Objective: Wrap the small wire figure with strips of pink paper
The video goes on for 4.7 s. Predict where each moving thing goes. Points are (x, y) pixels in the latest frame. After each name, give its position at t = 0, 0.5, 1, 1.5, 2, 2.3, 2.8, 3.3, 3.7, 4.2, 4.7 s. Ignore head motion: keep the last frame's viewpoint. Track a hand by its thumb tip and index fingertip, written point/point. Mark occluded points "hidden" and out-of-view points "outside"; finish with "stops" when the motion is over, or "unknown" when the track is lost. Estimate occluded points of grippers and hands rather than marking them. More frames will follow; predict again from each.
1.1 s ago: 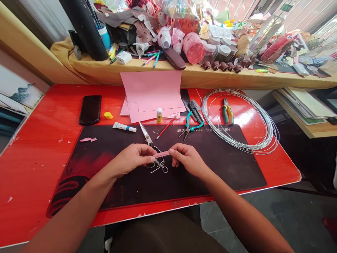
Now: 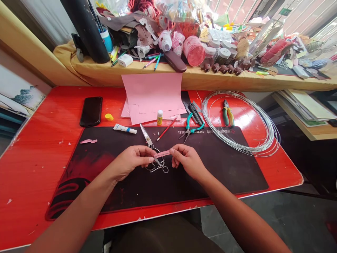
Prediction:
short pink paper strip: (163, 153) (162, 153) (163, 149) (164, 146) (163, 149) (163, 148) (162, 149) (162, 148) (161, 147) (160, 150) (159, 151)
small wire figure: (159, 164) (159, 163) (160, 159) (159, 157) (159, 158) (159, 157) stops
left hand: (156, 160)/(157, 156) (156, 159)/(156, 155) (154, 164)/(156, 153) (162, 155)/(164, 155) (161, 155)/(161, 154) (161, 155)/(162, 155) (159, 156)/(159, 152) (160, 155)/(159, 153) (159, 154)/(157, 153) (160, 156)/(158, 153) (159, 156)/(159, 153)

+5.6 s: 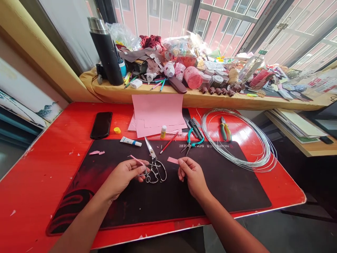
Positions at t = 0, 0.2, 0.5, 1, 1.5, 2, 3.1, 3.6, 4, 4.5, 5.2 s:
short pink paper strip: (173, 160) (172, 164) (173, 166) (170, 167) (158, 172) (135, 154) (132, 153) stops
small wire figure: (146, 171) (146, 167) (139, 157) (135, 159) stops
metal scissors: (153, 157) (153, 157) (153, 157) (153, 157) (153, 157) (153, 158) (155, 163) (148, 169) stops
left hand: (149, 166)/(149, 164) (147, 162)/(148, 162) (139, 160)/(139, 156) (125, 156)/(124, 151) (159, 173)/(159, 172) (132, 155)/(134, 161) (130, 153)/(133, 160) stops
right hand: (179, 160)/(179, 166) (177, 162)/(177, 168) (179, 164)/(178, 170) (175, 165)/(175, 171) (163, 169)/(164, 174) (153, 175)/(154, 168) (153, 181)/(155, 165) (150, 188)/(148, 168) stops

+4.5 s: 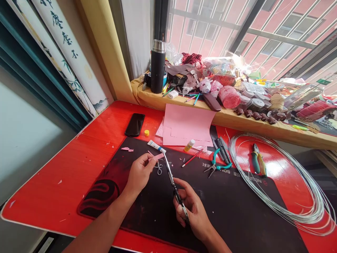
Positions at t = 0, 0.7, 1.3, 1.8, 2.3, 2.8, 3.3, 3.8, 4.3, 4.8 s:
short pink paper strip: (157, 157) (158, 158) (158, 158) (158, 159) (159, 160) (163, 164) (167, 171) (172, 183) (185, 179) (186, 185)
metal scissors: (173, 182) (172, 182) (173, 182) (172, 182) (179, 174) (177, 173) (172, 170) stops
left hand: (158, 157)/(156, 165) (158, 158)/(156, 166) (159, 157)/(157, 165) (158, 157)/(157, 165) (158, 159)/(157, 168) (161, 164)/(159, 173) (166, 170)/(164, 178) (176, 183)/(169, 190) (157, 163)/(159, 161) (153, 163)/(152, 167)
right hand: (177, 204)/(172, 180) (177, 205)/(172, 180) (176, 203)/(172, 180) (175, 201)/(171, 180) (176, 187)/(177, 171) (176, 190)/(175, 171) (169, 188)/(167, 179) (176, 181)/(177, 187) (191, 179)/(190, 187) (193, 185)/(191, 192)

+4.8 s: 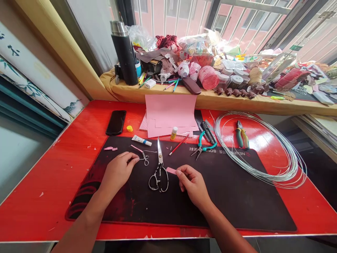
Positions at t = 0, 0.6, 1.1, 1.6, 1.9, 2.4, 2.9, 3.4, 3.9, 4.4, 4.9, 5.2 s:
short pink paper strip: (172, 171) (184, 189) (191, 187) (187, 186) (181, 189) (181, 189) (179, 189) (172, 187) (172, 183) (163, 166) (166, 162) (167, 164)
small wire figure: (144, 156) (172, 169) (180, 172) (181, 171) (181, 171) (177, 171) (176, 167) stops
metal scissors: (161, 162) (161, 162) (161, 162) (163, 158) (159, 154) stops
left hand: (138, 157)/(138, 161) (164, 162)/(166, 170) (179, 161)/(180, 165) (170, 182)/(172, 176) (158, 170)/(166, 169) (170, 161)/(173, 165) (169, 158)/(173, 158) (171, 184)/(168, 190) (167, 180)/(163, 187) (160, 164)/(157, 170) (164, 160)/(164, 163) (164, 162)/(163, 166)
right hand: (177, 169)/(177, 176) (189, 186)/(189, 192) (197, 185)/(196, 192) (193, 185)/(192, 192) (188, 188)/(188, 195) (187, 188)/(187, 196) (186, 187)/(185, 195) (177, 185)/(178, 193) (180, 182)/(180, 189) (182, 175)/(182, 172) stops

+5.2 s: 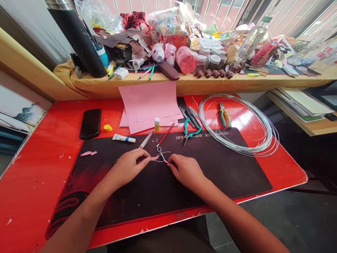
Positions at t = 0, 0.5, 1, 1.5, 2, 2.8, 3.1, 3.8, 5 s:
short pink paper strip: (154, 158) (154, 160) (157, 161) (155, 164) (156, 166) (163, 154) (165, 155) (163, 154) (165, 151)
small wire figure: (163, 157) (163, 158) (162, 159) (160, 163) (160, 170) (161, 166) (161, 163) (159, 164) (162, 163)
left hand: (150, 157)/(150, 161) (148, 157)/(150, 161) (152, 162)/(152, 164) (150, 162)/(150, 165) (153, 166)/(152, 170) (164, 162)/(165, 161) (163, 162)/(165, 164) (160, 164)/(161, 167) (164, 159)/(164, 159)
right hand: (171, 164)/(169, 164) (171, 164)/(170, 165) (171, 164)/(170, 165) (166, 171)/(166, 172) (157, 171)/(158, 171) (161, 154)/(162, 158) (161, 156)/(164, 160) (163, 154)/(162, 160) (162, 154)/(163, 157)

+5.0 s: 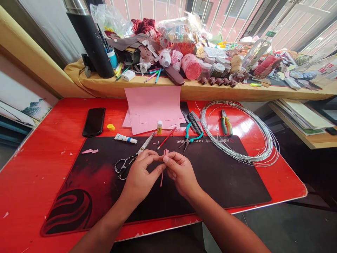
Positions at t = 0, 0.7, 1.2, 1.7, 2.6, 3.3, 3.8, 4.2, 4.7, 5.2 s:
short pink paper strip: (166, 155) (163, 164) (164, 162) (165, 160) (161, 163) (162, 163) (162, 163) (161, 163) (163, 165) (163, 165)
small wire figure: (163, 166) (162, 161) (163, 169) (161, 168) (156, 172) (157, 173) (157, 174) (157, 174) (158, 175) (160, 175)
left hand: (164, 162)/(165, 162) (159, 166)/(159, 170) (157, 162)/(160, 163) (165, 178)/(163, 174) (155, 164)/(155, 168) (157, 165)/(156, 168) (157, 165)/(157, 165) (157, 165)/(156, 168) (158, 166)/(158, 169) (160, 170)/(159, 167)
right hand: (163, 157)/(164, 160) (167, 159)/(165, 162) (169, 157)/(169, 163) (172, 155)/(173, 159) (170, 160)/(167, 162) (169, 162)/(169, 166) stops

